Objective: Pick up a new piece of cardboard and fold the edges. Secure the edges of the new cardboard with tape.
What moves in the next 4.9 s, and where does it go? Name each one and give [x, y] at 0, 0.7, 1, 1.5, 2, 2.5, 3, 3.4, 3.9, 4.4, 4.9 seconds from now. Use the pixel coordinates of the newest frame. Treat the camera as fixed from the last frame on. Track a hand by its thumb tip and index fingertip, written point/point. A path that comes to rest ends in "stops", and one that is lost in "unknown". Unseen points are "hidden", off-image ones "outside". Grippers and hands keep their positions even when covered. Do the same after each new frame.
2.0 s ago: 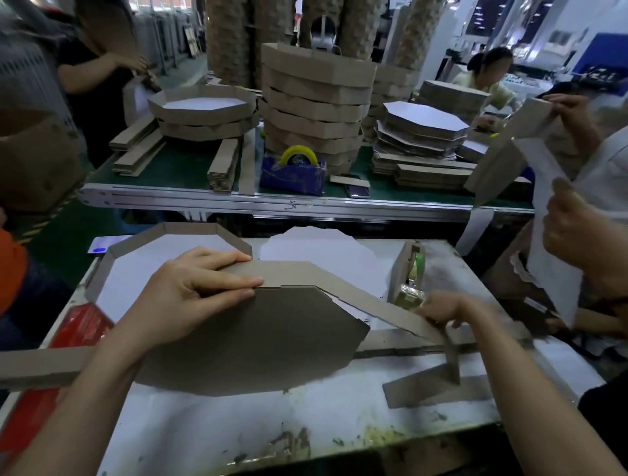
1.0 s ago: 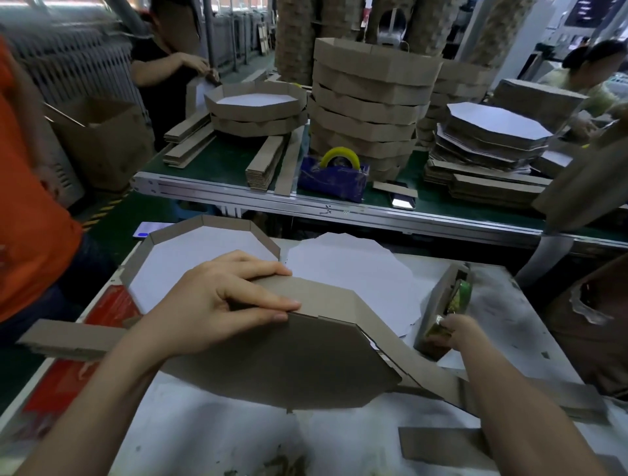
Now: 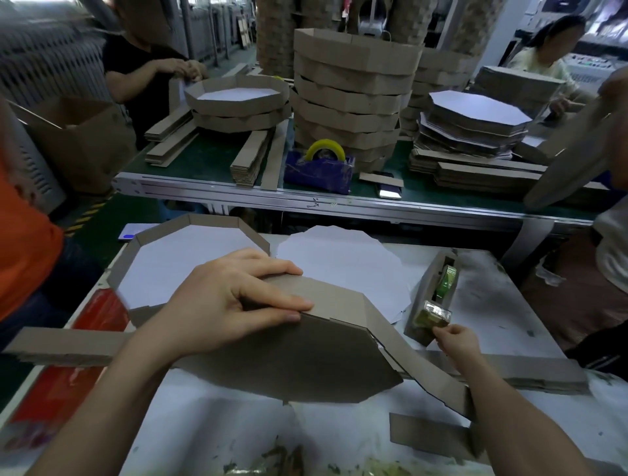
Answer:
polygonal cardboard panel with rim strip: [289, 348] [275, 361] [247, 374] [193, 385] [194, 383] [189, 380] [193, 372] [219, 365] [220, 359] [222, 355] [226, 353]
piece of clear tape: [436, 324] [377, 240] [319, 228] [216, 296] [215, 322] [214, 332] [229, 333] [239, 328] [234, 326] hidden hidden
left hand: [297, 313]/[317, 303] [303, 328]/[324, 314] [281, 336]/[302, 325] [219, 333]/[220, 298] [211, 326]/[211, 309] [211, 319]/[234, 307] [213, 313]/[236, 297] [213, 313]/[237, 298] [218, 306]/[240, 282] [234, 303]/[245, 288] [237, 317]/[234, 274]
right hand: [433, 330]/[433, 339] [379, 244]/[378, 228] [326, 233]/[327, 210] [255, 309]/[225, 305] [252, 337]/[222, 338] [245, 343]/[213, 344] [270, 351]/[246, 370] [249, 270]/[255, 279] [242, 275]/[261, 283] [246, 272]/[258, 282] [250, 269]/[259, 282]

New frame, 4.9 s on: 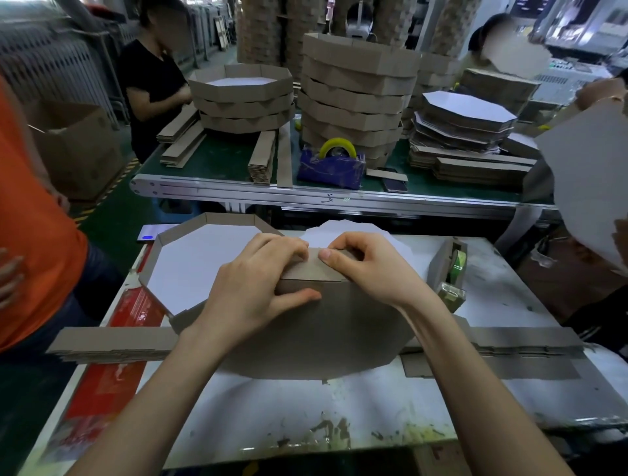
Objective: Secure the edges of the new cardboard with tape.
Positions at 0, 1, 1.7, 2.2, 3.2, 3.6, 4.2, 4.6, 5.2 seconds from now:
polygonal cardboard panel with rim strip: [308, 324] [321, 329] [327, 352] [311, 344] [330, 330] [337, 317] [340, 314] [339, 315] [338, 321]
left hand: [319, 291]/[308, 255] [367, 309]/[358, 215] [350, 321]/[333, 256] [322, 308]/[303, 257] [338, 284]/[343, 263] [336, 276]/[340, 259] [339, 274]/[340, 257] [338, 273]/[340, 258] [338, 279]/[339, 262]
right hand: [321, 251]/[327, 262] [361, 250]/[354, 266] [327, 277]/[335, 288] [327, 264]/[347, 282] [439, 259]/[436, 252] [441, 289]/[447, 287] [450, 273]/[449, 280] [447, 295]/[443, 303] [452, 314]/[451, 322]

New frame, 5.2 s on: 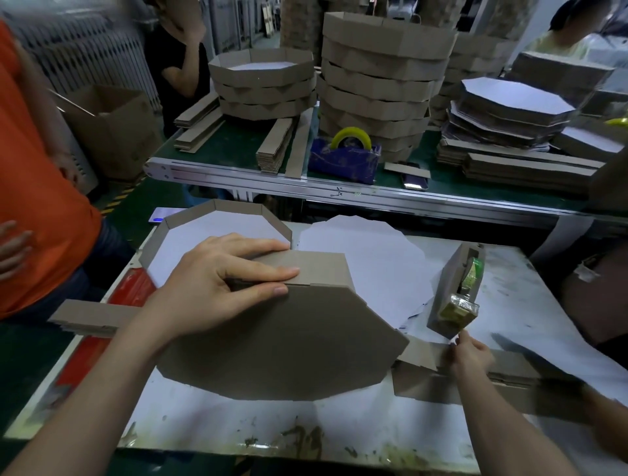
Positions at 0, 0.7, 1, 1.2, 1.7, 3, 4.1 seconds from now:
polygonal cardboard panel with rim strip: [282, 332] [266, 339] [249, 345] [246, 350] [247, 355] [253, 342] [306, 353]
piece of clear tape: [459, 329] [337, 212] [274, 238] [273, 279] [283, 305] hidden hidden
left hand: [285, 285]/[297, 264] [277, 288]/[294, 259] [272, 300]/[266, 251] [269, 304]/[267, 243] [264, 300]/[289, 266] [286, 285]/[297, 253] [324, 323]/[320, 211]
right hand: [458, 330]/[456, 338] [347, 208]/[367, 179] [305, 259]/[281, 249] [302, 298]/[275, 292] [299, 328]/[271, 318] [323, 334]/[294, 343] [367, 263]/[375, 287]

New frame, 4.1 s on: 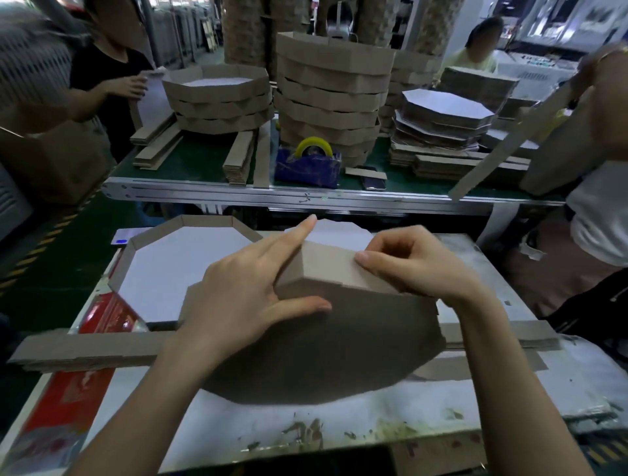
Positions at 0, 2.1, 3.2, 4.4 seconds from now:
polygonal cardboard panel with rim strip: [314, 334] [333, 309] [338, 310] [283, 349]
piece of clear tape: hidden hidden [436, 299] [371, 218]
left hand: [330, 302]/[313, 209] [352, 257]/[356, 244] [358, 255]/[361, 243] [298, 297]/[311, 271]
right hand: [355, 251]/[363, 271] [422, 286]/[419, 285] [438, 302]/[433, 306] [375, 243]/[360, 231]

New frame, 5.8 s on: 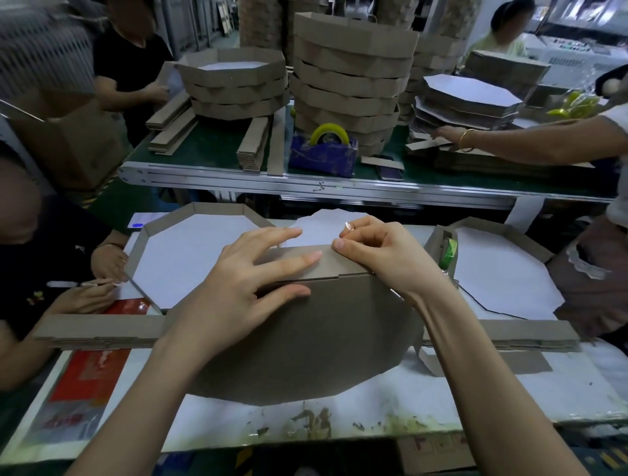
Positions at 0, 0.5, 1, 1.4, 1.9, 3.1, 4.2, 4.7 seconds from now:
polygonal cardboard panel with rim strip: [299, 334] [300, 331] [299, 326] [304, 326] [312, 334] [305, 330] [295, 346] [295, 345]
piece of clear tape: [348, 228] [346, 230] [343, 223] [354, 227] [348, 234] [341, 239] [313, 285] [319, 285]
left hand: [303, 282]/[312, 243] [308, 283]/[325, 261] [298, 278]/[315, 254] [306, 276]/[319, 251] [315, 306]/[286, 204] [308, 274]/[322, 252] [300, 283]/[324, 265] [300, 282]/[329, 261]
right hand: [334, 243]/[334, 251] [333, 245]/[335, 256] [326, 236]/[334, 248] [337, 244]/[338, 252] [346, 243]/[345, 255] [338, 248]/[340, 255] [345, 308]/[318, 295] [340, 303]/[311, 301]

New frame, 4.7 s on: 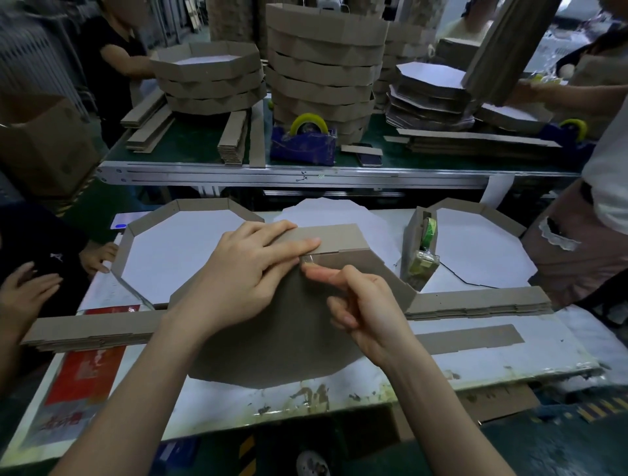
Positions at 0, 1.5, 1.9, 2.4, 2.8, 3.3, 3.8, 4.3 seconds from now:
polygonal cardboard panel with rim strip: [289, 314] [294, 304] [330, 289] [329, 300] [335, 303] [329, 298] [328, 296] [337, 293]
left hand: [290, 256]/[317, 235] [346, 267]/[316, 198] [358, 260]/[336, 203] [345, 267]/[330, 213] [346, 270]/[330, 223] [332, 267]/[316, 226] [334, 259]/[340, 232] [350, 251]/[360, 235]
right hand: [329, 275]/[302, 274] [349, 219]/[352, 247] [390, 222]/[409, 257] [341, 228]/[351, 242] [350, 231]/[354, 240] [358, 228]/[358, 251] [360, 222]/[353, 241] [364, 221]/[374, 251]

